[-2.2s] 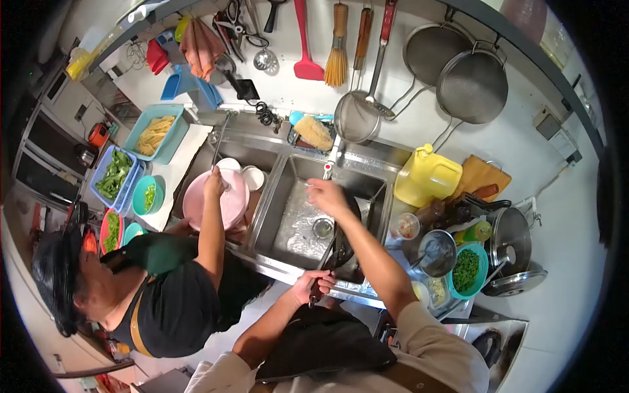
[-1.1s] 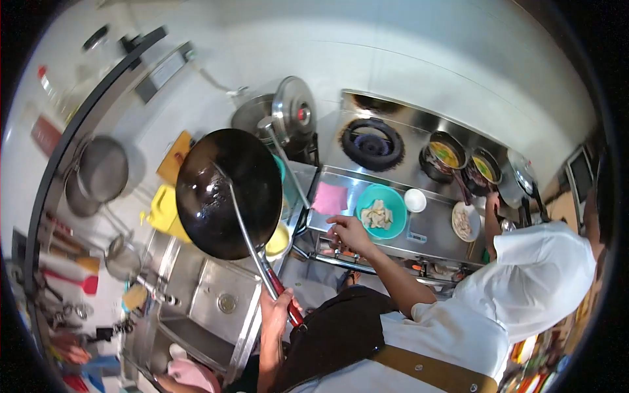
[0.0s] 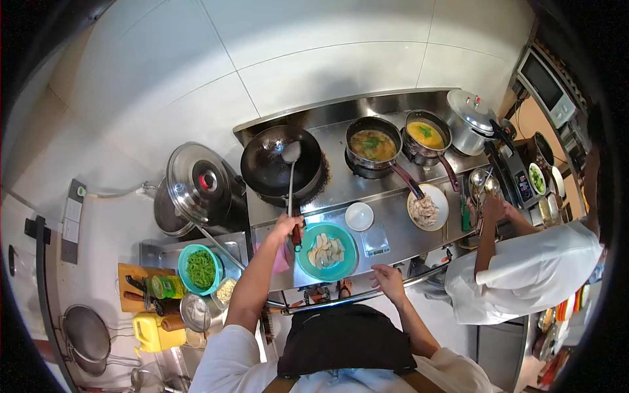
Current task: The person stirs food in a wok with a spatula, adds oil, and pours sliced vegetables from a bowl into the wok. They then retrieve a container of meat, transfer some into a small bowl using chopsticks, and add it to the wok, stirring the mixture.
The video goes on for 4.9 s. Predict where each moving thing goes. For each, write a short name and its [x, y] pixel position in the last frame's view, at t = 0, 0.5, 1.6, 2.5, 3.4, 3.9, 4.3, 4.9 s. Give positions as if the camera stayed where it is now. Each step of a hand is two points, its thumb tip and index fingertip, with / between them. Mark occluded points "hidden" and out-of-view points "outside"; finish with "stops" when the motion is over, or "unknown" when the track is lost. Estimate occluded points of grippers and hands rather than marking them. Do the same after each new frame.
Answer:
left hand: [302, 218]/[298, 218] [305, 268]/[300, 267] [323, 276]/[323, 280] [329, 294]/[325, 290] [330, 291]/[326, 286] [320, 268]/[325, 270] [317, 288]/[316, 284] [323, 300]/[322, 294]
right hand: [377, 272]/[373, 268] [391, 332]/[390, 337] [404, 321]/[398, 321] [395, 310]/[392, 313] [392, 312]/[389, 315] [386, 313]/[384, 314] [384, 301]/[385, 300] [361, 246]/[361, 247]

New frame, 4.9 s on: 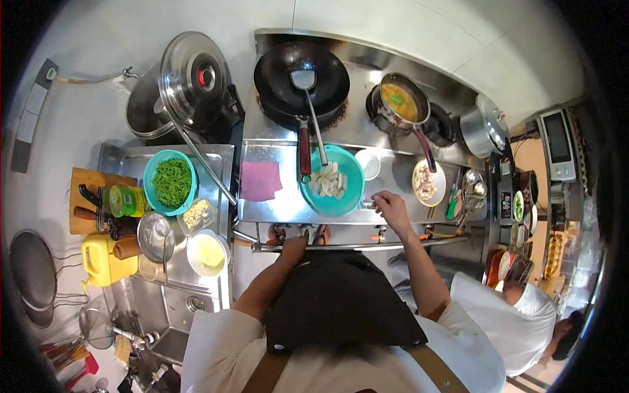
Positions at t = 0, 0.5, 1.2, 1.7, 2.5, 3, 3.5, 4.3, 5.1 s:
long metal spatula: [312, 109] [310, 101] [332, 101] [298, 54] [171, 314] [227, 176] [353, 98] [185, 173] [184, 238]
left hand: [303, 243]/[303, 237] [301, 245]/[300, 245] [300, 245]/[300, 244] [300, 245]/[301, 240] [295, 269]/[281, 258] [277, 263]/[273, 263] [284, 276]/[286, 276] [279, 291]/[277, 287] [150, 263]/[151, 258]
right hand: [377, 197]/[374, 199] [321, 133]/[324, 123] [369, 107]/[370, 107] [341, 83]/[336, 70] [216, 297]/[199, 293] [310, 194]/[299, 187] [388, 96]/[391, 97] [270, 193]/[265, 184] [240, 263]/[236, 255]

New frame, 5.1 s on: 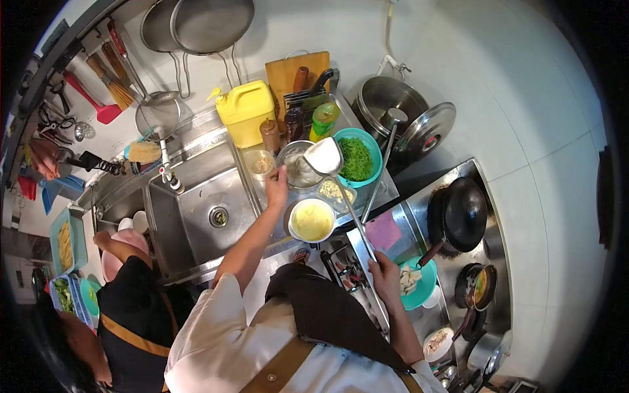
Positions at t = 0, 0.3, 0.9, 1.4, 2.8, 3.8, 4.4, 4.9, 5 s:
long metal spatula: [346, 201] [359, 223] [351, 219] [358, 211] [471, 262] [472, 260] [463, 249] [361, 204] [358, 200]
metal spoon: [289, 170] [298, 167] [297, 177] [289, 171] [475, 216] [476, 217] [466, 207] [312, 171] [294, 178]
left hand: [283, 168]/[283, 166] [298, 167]/[294, 165] [292, 173]/[293, 177] [268, 171]/[274, 174] [481, 217]/[474, 217] [482, 214]/[475, 213] [458, 193]/[458, 199] [290, 197]/[295, 190] [276, 199]/[282, 193]
right hand: [370, 262]/[368, 255] [387, 278]/[390, 270] [371, 271]/[375, 267] [374, 273]/[380, 265] [445, 300]/[452, 293] [446, 296]/[453, 290] [446, 284]/[443, 279] [375, 252]/[367, 247] [375, 249]/[368, 246]

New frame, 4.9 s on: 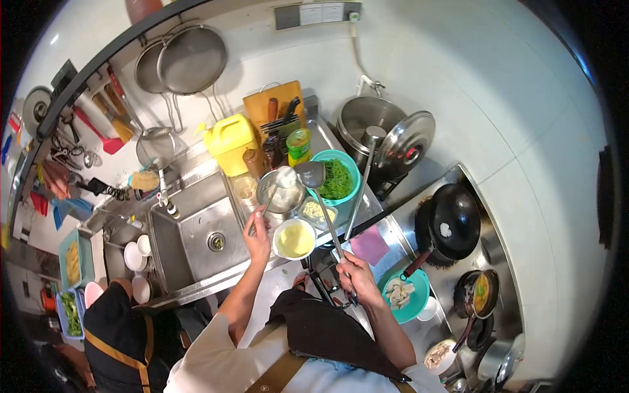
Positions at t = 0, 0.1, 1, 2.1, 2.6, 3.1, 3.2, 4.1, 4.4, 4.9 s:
long metal spatula: [326, 216] [323, 213] [452, 252] [455, 252] [463, 257] [471, 256] [461, 260] [476, 260] [467, 243] [468, 256]
metal spoon: [276, 190] [264, 198] [284, 207] stops
teal plastic bowl: [405, 295] [405, 295] [405, 295] [405, 295] [402, 297] [379, 285] [382, 283] [364, 264] [367, 249] [369, 243]
pale vegetable slices: [399, 294] [399, 294] [399, 294] [399, 294] [399, 297] [379, 284] [379, 282] [359, 262] [364, 247] [366, 241]
left hand: [258, 214]/[265, 208] [249, 217]/[256, 212] [364, 267]/[367, 263] [378, 280]/[373, 286] [385, 305]/[382, 311] [360, 288]/[359, 290] [359, 291]/[358, 291] [338, 277]/[340, 274] [342, 265]/[344, 264] [344, 260]/[347, 257]
right hand: [343, 261]/[336, 258] [342, 259]/[336, 256] [452, 275]/[449, 279] [445, 284]/[447, 284] [447, 285]/[446, 284] [470, 278]/[467, 284] [465, 284]/[466, 293] [486, 281]/[487, 286] [458, 263]/[457, 269] [477, 277]/[477, 285]

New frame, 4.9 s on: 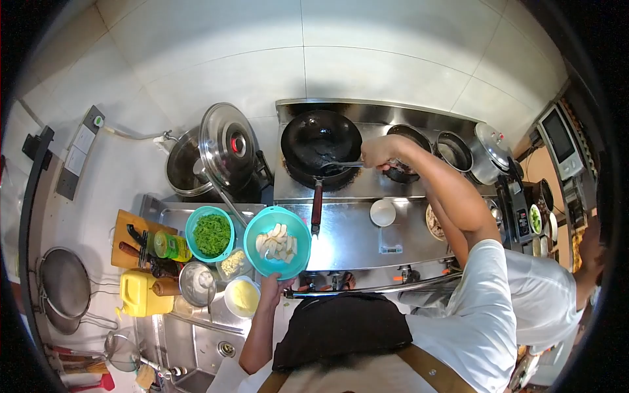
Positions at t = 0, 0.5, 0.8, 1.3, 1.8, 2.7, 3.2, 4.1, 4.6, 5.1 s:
long metal spatula: [344, 163] [360, 158] [335, 162] [345, 158] [362, 156] [374, 162] [365, 165] [351, 155] [346, 174] [353, 177]
teal plastic bowl: [277, 243] [261, 229] [263, 232] [256, 219] [271, 156] [321, 117] [308, 119] [249, 178] [290, 259] [329, 246]
pale vegetable slices: [276, 243] [260, 229] [263, 232] [256, 218] [266, 157] [342, 148] [338, 150] [326, 142] [320, 151] [337, 152]
left hand: [279, 274]/[281, 267] [268, 261]/[268, 252] [270, 263]/[269, 255] [264, 251]/[265, 244] [274, 188]/[273, 178] [300, 139]/[303, 107] [290, 140]/[284, 114] [259, 210]/[254, 200] [289, 288]/[286, 278] [324, 261]/[327, 265]
right hand: [371, 164]/[379, 169] [376, 162]/[377, 166] [353, 181]/[353, 188] [390, 166]/[391, 163] [391, 179]/[393, 179] [391, 197]/[392, 192] [390, 204]/[388, 195] [373, 185]/[371, 181] [378, 196]/[375, 192] [361, 205]/[360, 203]

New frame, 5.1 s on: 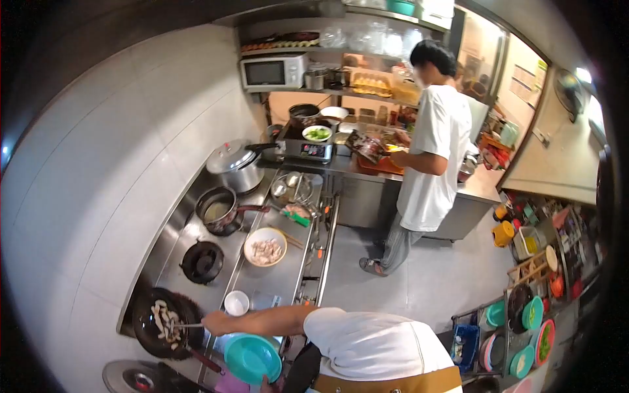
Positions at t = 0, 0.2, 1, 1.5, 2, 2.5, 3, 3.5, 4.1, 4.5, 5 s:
long metal spatula: [187, 325] [176, 318] [183, 325] [183, 331] [177, 332] [182, 336] [185, 335] [180, 336] [184, 335] [183, 333] hidden
teal plastic bowl: [253, 359] [253, 361] [253, 359] [253, 359] [253, 359] [253, 359] [253, 359] [253, 359] [253, 357] [263, 380] outside
pale vegetable slices: [166, 323] [170, 327] [167, 326] [162, 340] [165, 339] [161, 348] [154, 342] [158, 343] [158, 346] [163, 346] [178, 354]
left hand: [260, 372]/[266, 369] [229, 369]/[235, 367] [204, 358]/[210, 358] [204, 359]/[214, 361] [204, 358]/[213, 359] [206, 357]/[213, 358] [219, 370]/[224, 367] outside [269, 374]/[272, 371] outside/[286, 392] outside
right hand: [214, 330]/[212, 329] [205, 330]/[202, 327] [205, 332]/[207, 329] [209, 328]/[209, 324] [199, 330]/[199, 328] [205, 337]/[204, 334] [211, 330]/[211, 326] [202, 335]/[202, 332] [210, 336]/[210, 332] [209, 332]/[205, 329] [203, 340]/[192, 336]

